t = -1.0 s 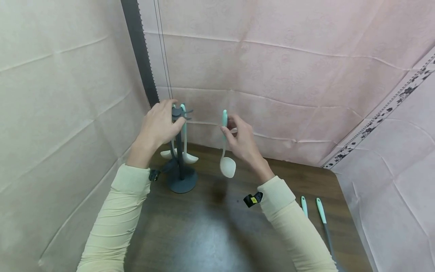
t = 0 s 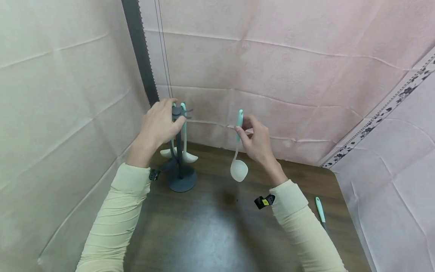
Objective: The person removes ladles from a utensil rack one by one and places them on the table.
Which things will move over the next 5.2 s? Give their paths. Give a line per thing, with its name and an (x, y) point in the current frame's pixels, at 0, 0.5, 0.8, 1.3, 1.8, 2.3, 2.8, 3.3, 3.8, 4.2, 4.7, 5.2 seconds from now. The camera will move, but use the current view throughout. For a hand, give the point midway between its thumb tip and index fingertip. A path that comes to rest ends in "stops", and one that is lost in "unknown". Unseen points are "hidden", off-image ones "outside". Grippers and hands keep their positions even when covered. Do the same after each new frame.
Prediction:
white ladle with mint handle: (237, 148) (242, 150) (244, 151) (250, 151) (259, 153) (268, 157) (275, 161) (279, 167) (282, 172) (283, 179) (285, 189) (288, 199)
right hand: (235, 124) (240, 126) (243, 126) (249, 126) (260, 127) (269, 131) (276, 134) (282, 138) (284, 143) (285, 149) (287, 158) (290, 167)

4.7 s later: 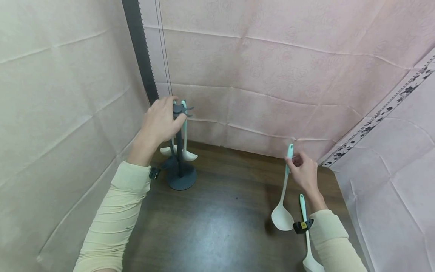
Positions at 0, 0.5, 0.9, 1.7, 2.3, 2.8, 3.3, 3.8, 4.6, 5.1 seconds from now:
white ladle with mint handle: (285, 187) (287, 197) (290, 205) (289, 216) (288, 223) (288, 227) stops
right hand: (287, 157) (290, 166) (292, 173) (289, 184) (288, 189) (286, 193) (285, 193) (284, 194) (282, 197) (283, 199)

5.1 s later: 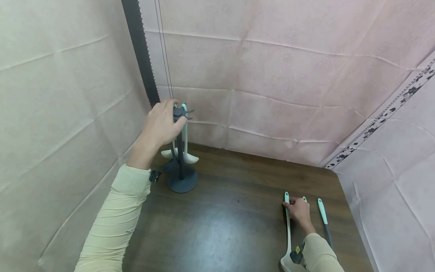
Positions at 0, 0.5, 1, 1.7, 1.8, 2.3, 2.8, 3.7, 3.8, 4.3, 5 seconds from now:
right hand: (285, 202) (286, 201) (286, 202) (286, 202) (287, 202) (288, 193) (283, 183) unknown

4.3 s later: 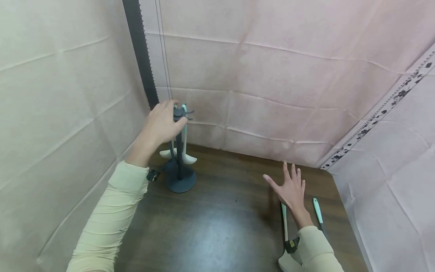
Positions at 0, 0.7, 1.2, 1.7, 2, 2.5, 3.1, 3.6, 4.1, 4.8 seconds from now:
left hand: (179, 109) (176, 107) (175, 105) (171, 103) (173, 104) (170, 107) (170, 107) (174, 103) stops

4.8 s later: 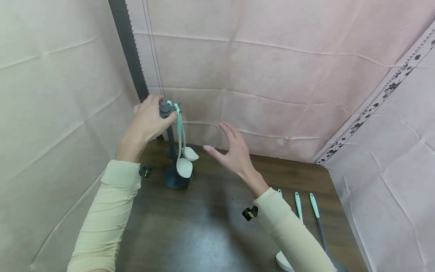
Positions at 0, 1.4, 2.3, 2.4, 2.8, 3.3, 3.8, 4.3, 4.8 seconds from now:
white ladle with mint handle: (180, 144) (179, 144) (182, 147) (182, 148) (187, 149) (190, 149) (191, 149) (193, 149) (202, 148)
right hand: (211, 134) (177, 117) (176, 120) (176, 120) (177, 121) (178, 121) (180, 120) (182, 121) (190, 119)

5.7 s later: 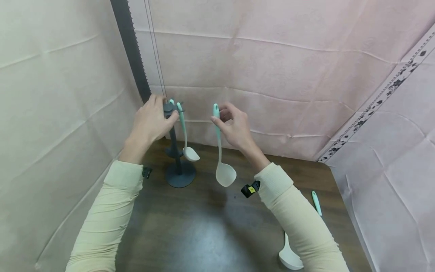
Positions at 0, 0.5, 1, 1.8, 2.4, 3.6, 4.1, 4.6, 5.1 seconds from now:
white ladle with mint handle: (220, 147) (226, 149) (230, 151) (232, 153) (236, 156) (242, 163) (245, 166) (251, 169) (255, 176)
right hand: (212, 115) (219, 117) (223, 119) (228, 121) (232, 123) (241, 130) (244, 132) (249, 135) (255, 140)

